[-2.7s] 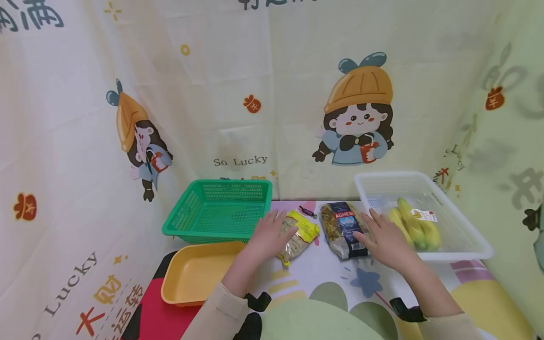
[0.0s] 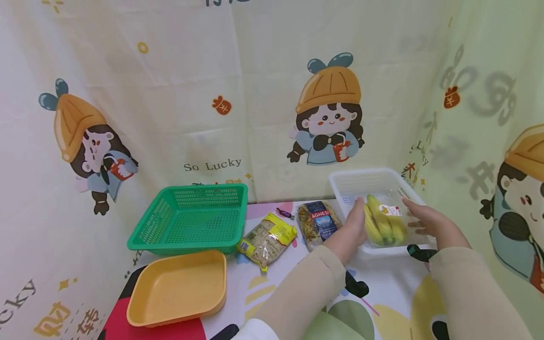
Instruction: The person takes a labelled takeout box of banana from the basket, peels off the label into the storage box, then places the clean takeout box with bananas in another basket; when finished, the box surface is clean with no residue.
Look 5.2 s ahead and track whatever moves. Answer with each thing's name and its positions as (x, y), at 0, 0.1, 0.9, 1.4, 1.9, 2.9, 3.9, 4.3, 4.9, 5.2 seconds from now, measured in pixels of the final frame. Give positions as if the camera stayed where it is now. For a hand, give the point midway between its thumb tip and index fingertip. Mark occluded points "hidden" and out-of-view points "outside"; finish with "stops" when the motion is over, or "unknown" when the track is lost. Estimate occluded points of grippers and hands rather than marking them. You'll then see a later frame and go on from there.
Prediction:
clear plastic box of bananas: (385, 220) (384, 220) (380, 201) (369, 198) (355, 201) (323, 218) (307, 232) (308, 240) (307, 241) (306, 230)
white banana sticker label: (390, 210) (390, 210) (388, 189) (378, 184) (364, 188) (328, 207) (309, 220) (311, 228) (311, 230) (312, 218)
left hand: (366, 203) (365, 201) (353, 194) (339, 190) (328, 196) (297, 215) (275, 223) (274, 229) (266, 225) (255, 225)
right hand: (412, 205) (411, 205) (408, 184) (400, 180) (387, 188) (358, 209) (344, 193) (330, 200) (332, 205) (341, 202)

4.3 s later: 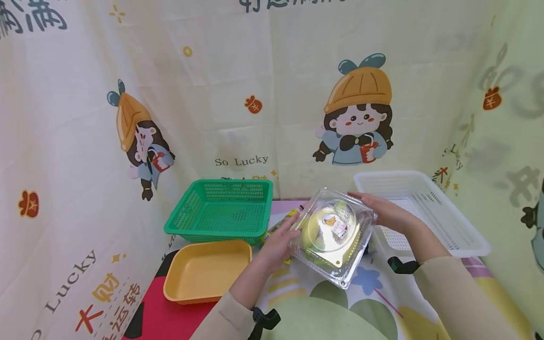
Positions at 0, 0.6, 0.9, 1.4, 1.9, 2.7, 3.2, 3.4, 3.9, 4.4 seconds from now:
clear plastic box of bananas: (332, 236) (332, 237) (331, 226) (325, 226) (320, 230) (320, 251) (318, 266) (319, 270) (322, 279) (320, 273)
white banana sticker label: (336, 225) (336, 227) (337, 215) (326, 219) (318, 223) (319, 247) (318, 259) (318, 264) (320, 272) (318, 266)
left hand: (300, 222) (291, 218) (281, 218) (283, 220) (277, 219) (277, 233) (277, 246) (278, 249) (281, 255) (282, 250)
right hand: (356, 198) (358, 203) (367, 201) (369, 212) (363, 218) (358, 230) (354, 242) (353, 246) (352, 251) (349, 247)

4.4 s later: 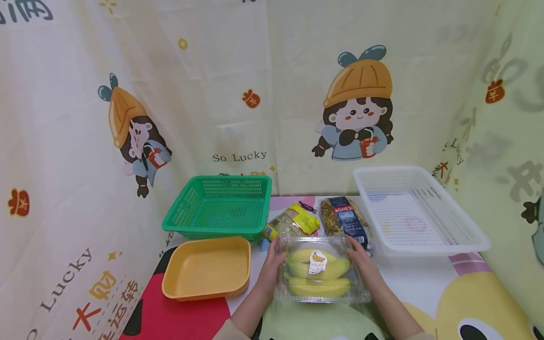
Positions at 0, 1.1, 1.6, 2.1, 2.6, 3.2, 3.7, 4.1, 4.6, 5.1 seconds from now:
white banana sticker label: (317, 263) (316, 265) (316, 265) (315, 266) (316, 265) (315, 255) (313, 243) (316, 236) stops
right hand: (348, 243) (326, 250) (318, 258) (319, 257) (319, 259) (319, 249) (318, 240) stops

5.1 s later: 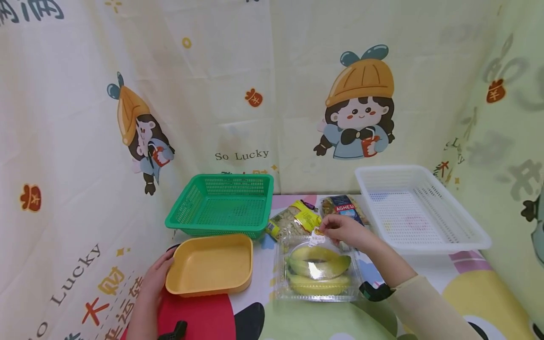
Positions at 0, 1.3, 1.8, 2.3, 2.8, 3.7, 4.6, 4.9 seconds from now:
white banana sticker label: (316, 235) (315, 236) (295, 228) (259, 234) (232, 248) (217, 262) (224, 271) (224, 271)
orange plastic tray: (210, 264) (228, 264) stops
left hand: (169, 254) (194, 248) stops
right hand: (322, 234) (316, 233) (295, 225) (259, 231) (232, 246) (216, 259) (228, 271) (230, 270)

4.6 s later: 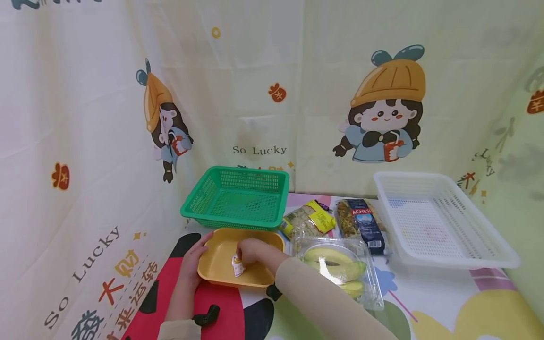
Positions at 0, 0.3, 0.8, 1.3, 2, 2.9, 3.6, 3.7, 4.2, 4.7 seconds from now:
clear plastic box of bananas: (336, 271) (336, 271) (336, 271) (336, 271) (336, 271) (335, 272) (336, 271) (335, 271) (336, 271) (337, 259)
orange plastic tray: (241, 259) (241, 258) (237, 258) (230, 257) stops
left hand: (207, 241) (206, 242) (204, 242) (196, 240) (250, 241) (290, 250) (291, 251) (291, 252) (292, 252) (290, 241)
right hand: (240, 265) (242, 265) (274, 251) (336, 246) (370, 248) (369, 253) (372, 257) (371, 258) (372, 257) (375, 243)

